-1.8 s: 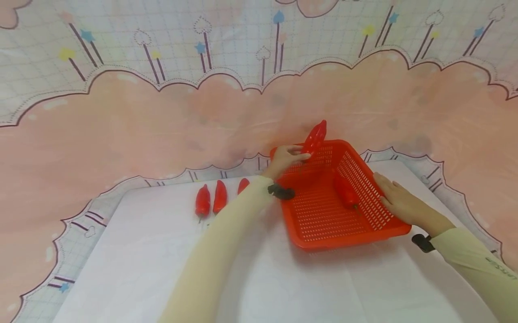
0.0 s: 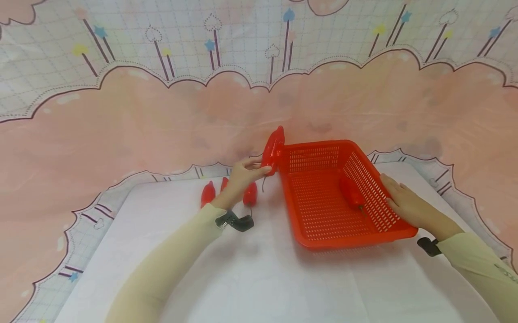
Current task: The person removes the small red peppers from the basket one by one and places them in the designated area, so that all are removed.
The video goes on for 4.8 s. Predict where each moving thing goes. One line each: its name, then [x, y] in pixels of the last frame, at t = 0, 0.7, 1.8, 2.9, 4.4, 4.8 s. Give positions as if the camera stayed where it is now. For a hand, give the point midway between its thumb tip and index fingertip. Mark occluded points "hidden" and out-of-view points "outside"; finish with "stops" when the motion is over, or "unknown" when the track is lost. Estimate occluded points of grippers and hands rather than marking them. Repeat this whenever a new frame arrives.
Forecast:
red pepper: [273, 150] [239, 159] [195, 172] [184, 193] [187, 200] [187, 200]
left hand: [264, 162] [228, 172] [187, 184] [177, 204] [178, 211] [176, 212]

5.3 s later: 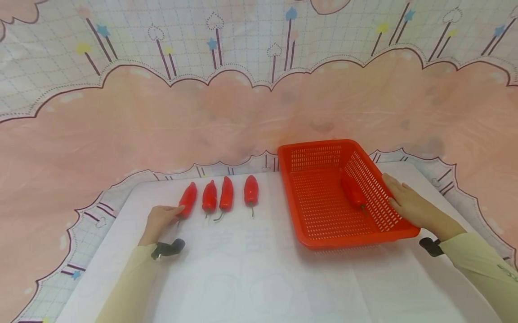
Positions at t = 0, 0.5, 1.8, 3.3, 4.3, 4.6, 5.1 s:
left hand: [176, 211] [172, 209] [167, 203] [178, 181] [207, 169] [224, 166] [256, 159]

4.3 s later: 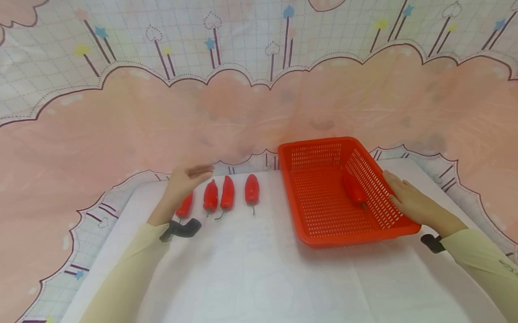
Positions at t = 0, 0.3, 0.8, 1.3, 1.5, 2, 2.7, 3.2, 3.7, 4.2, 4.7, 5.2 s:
left hand: [207, 169] [224, 165] [256, 158] [292, 157] [305, 156] [326, 160] [335, 169] [335, 176] [338, 181] stops

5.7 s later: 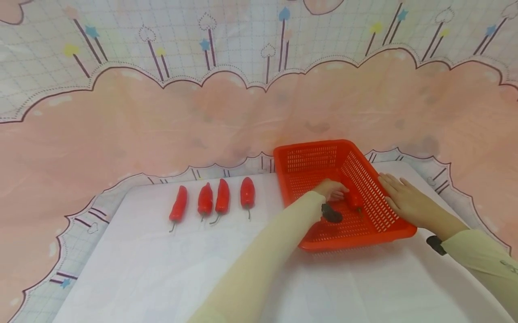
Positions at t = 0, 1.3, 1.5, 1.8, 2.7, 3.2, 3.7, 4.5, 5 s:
red pepper: [353, 194] [355, 194] [355, 193] [355, 192] [356, 185] [355, 179] [352, 166] [331, 150] [312, 152]
left hand: [342, 190] [344, 191] [349, 192] [350, 191] [349, 182] [345, 176] [340, 164] [320, 153] [301, 154]

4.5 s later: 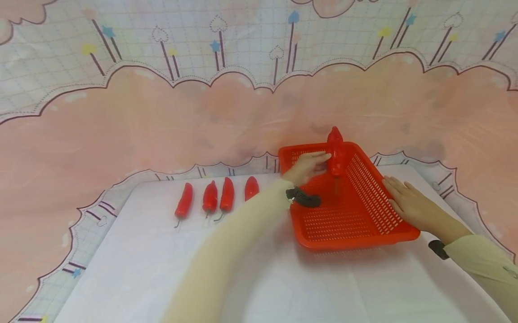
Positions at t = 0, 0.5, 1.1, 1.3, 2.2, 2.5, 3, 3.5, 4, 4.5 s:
red pepper: [336, 152] [317, 153] [288, 161] [276, 164] [208, 167] [188, 170] [167, 183] [163, 192] [165, 199] [166, 200]
left hand: [325, 154] [306, 155] [280, 163] [268, 165] [199, 170] [179, 173] [158, 184] [153, 194] [154, 201] [156, 200]

